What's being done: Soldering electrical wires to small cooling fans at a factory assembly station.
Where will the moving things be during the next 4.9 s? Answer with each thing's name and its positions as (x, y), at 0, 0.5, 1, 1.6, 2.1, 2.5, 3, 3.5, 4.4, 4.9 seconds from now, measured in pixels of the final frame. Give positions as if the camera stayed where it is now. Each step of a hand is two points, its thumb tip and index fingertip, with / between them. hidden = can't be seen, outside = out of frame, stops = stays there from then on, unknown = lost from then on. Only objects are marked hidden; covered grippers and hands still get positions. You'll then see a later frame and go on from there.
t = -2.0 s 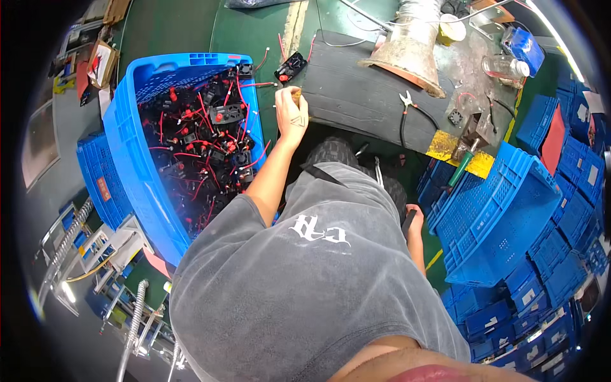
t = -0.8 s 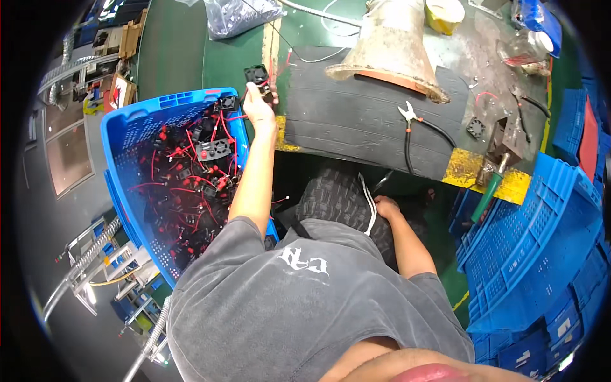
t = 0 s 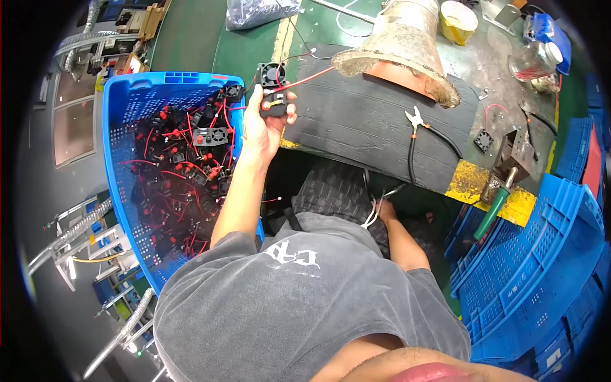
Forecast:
black cooling fan panel with red wire: (273, 88) (265, 96) (310, 139) (395, 77) (389, 78) (401, 84) (399, 89) (398, 98) (397, 97) (394, 95)
left hand: (255, 86)/(282, 90) (245, 100)/(277, 89) (318, 153)/(327, 139) (401, 91)/(399, 83) (388, 89)/(388, 86) (399, 96)/(396, 96) (388, 98)/(393, 101) (387, 107)/(391, 95) (387, 105)/(396, 80) (317, 78)/(326, 71)
right hand: (370, 202)/(373, 203) (400, 177)/(404, 183) (401, 175)/(405, 180) (400, 173)/(404, 177) (403, 177)/(401, 179) (402, 179)/(400, 179) (404, 181)/(404, 183) (406, 181)/(407, 183) (385, 219)/(388, 211) (492, 244)/(493, 237)

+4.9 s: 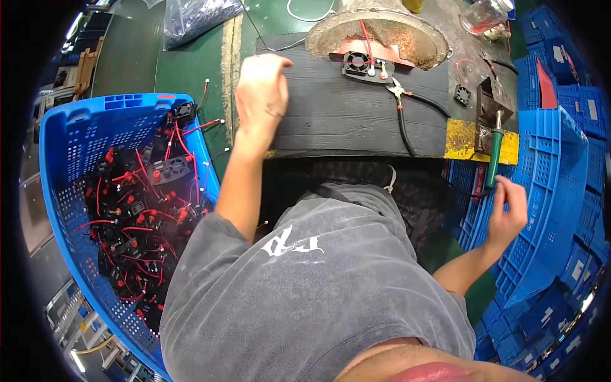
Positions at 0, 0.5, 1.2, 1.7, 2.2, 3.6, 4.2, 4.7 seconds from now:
silver solder wire: (272, 50) (254, 33) (228, 35) (244, 11) (228, 62) (300, 101) (317, 131) (331, 144)
left hand: (279, 73)/(288, 62) outside outside (283, 23)/(293, 18) (273, 60)/(270, 56) (342, 188)/(341, 183) (341, 188)/(342, 185) (357, 196)/(354, 194)
right hand: (505, 185)/(503, 178) (509, 188)/(508, 181) (508, 206)/(507, 199) (509, 239)/(509, 231) (496, 227)/(495, 221) (340, 184)/(350, 184) (344, 193)/(348, 192) (363, 202)/(363, 198)

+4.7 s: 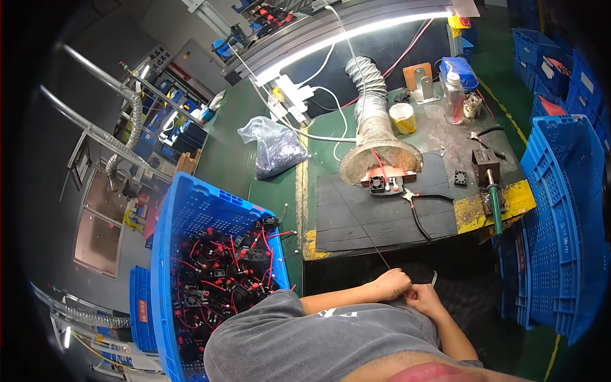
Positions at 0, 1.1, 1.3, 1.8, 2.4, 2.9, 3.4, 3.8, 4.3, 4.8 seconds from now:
silver solder wire: (381, 255) (354, 257) (357, 246) (317, 229) (320, 216) (323, 216) (323, 211) (325, 210) stops
green-handled soldering iron: (494, 194) (494, 194) (494, 194) (494, 194) (492, 195) (516, 206) (472, 221) (437, 205) (443, 202) (440, 202)
left hand: (402, 293)/(400, 293) (404, 300)/(406, 298) (410, 291)/(414, 287) (384, 229)/(387, 226) (373, 206)/(380, 196) stops
right hand: (409, 299)/(409, 296) (423, 312)/(431, 313) (443, 302)/(449, 305) (525, 245)/(522, 238) (494, 210)/(496, 192) (530, 217)/(531, 208) (489, 246)/(497, 230) (458, 217)/(460, 205) (468, 212)/(465, 201) (466, 211)/(462, 201)

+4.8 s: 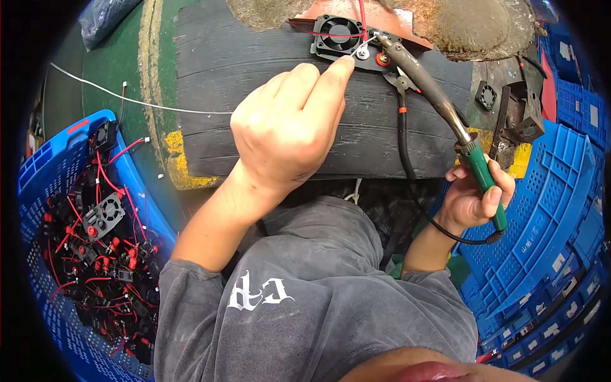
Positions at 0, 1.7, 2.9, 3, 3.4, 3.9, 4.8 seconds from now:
silver solder wire: (199, 112) (204, 103) (200, 105) (200, 106) (197, 106) (198, 110) (220, 94)
green-handled soldering iron: (466, 143) (467, 143) (470, 141) (472, 141) (474, 139) (487, 149) (469, 143)
left hand: (330, 86)/(345, 65) (337, 75)/(355, 57) (331, 73)/(348, 54) (330, 74)/(347, 55) (328, 75)/(345, 56) (329, 79)/(339, 63) (354, 72)/(361, 58)
right hand: (498, 195)/(494, 163) (497, 194)/(494, 161) (504, 192)/(499, 161) (506, 190)/(500, 161) (509, 185)/(502, 159) (517, 200)/(511, 172) (501, 186)/(495, 159)

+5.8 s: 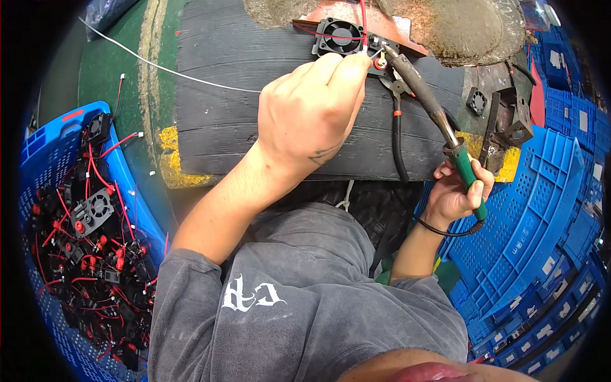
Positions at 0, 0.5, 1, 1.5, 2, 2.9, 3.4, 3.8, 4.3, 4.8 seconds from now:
black cooling fan panel with red wire: (354, 45) (354, 45) (354, 45) (354, 45) (354, 45) (354, 45) (357, 46) (356, 47) (351, 80) (350, 138)
silver solder wire: (223, 87) (227, 84) (229, 79) (227, 76) (228, 73) (183, 107) (161, 79) stops
green-handled soldering iron: (454, 145) (453, 145) (455, 145) (458, 146) (456, 146) (469, 156) (478, 160) (480, 132) (467, 145) (452, 138)
left hand: (360, 75)/(361, 62) (354, 72)/(365, 59) (356, 69)/(364, 56) (355, 67)/(365, 54) (358, 66)/(369, 53) (283, 96)/(283, 93) (329, 48)/(348, 20) (336, 61)/(343, 32) (329, 114)/(336, 65) (335, 182)/(346, 124)

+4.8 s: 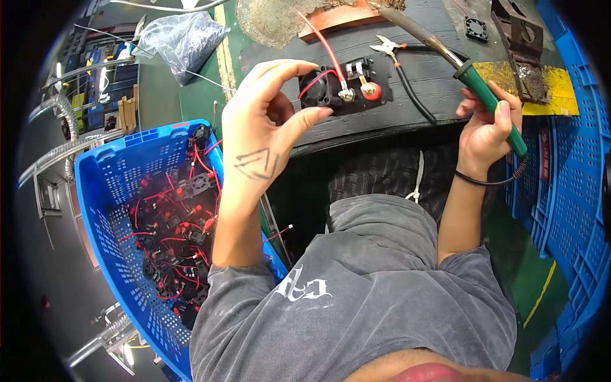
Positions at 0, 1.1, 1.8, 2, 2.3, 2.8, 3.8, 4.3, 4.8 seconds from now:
black cooling fan panel with red wire: (340, 87) (337, 91) (326, 84) (325, 83) (324, 79) (339, 64) (302, 90) (269, 136) (477, 40)
green-handled soldering iron: (462, 69) (459, 73) (458, 73) (459, 73) (459, 73) (460, 73) (467, 70) (451, 70) (462, 83)
left hand: (325, 111)/(309, 70) (323, 114)/(316, 65) (321, 106)/(317, 66) (322, 108)/(323, 69) (321, 104)/(322, 71) (330, 82)/(315, 54) (286, 114)/(270, 81) (261, 162)/(243, 125) (488, 85)/(516, 9)
right hand: (505, 103)/(488, 82) (501, 108)/(486, 85) (501, 109)/(486, 86) (501, 110)/(486, 85) (503, 110)/(486, 85) (501, 108)/(486, 85) (509, 106)/(494, 84) (489, 99)/(472, 84) (488, 98)/(474, 83)

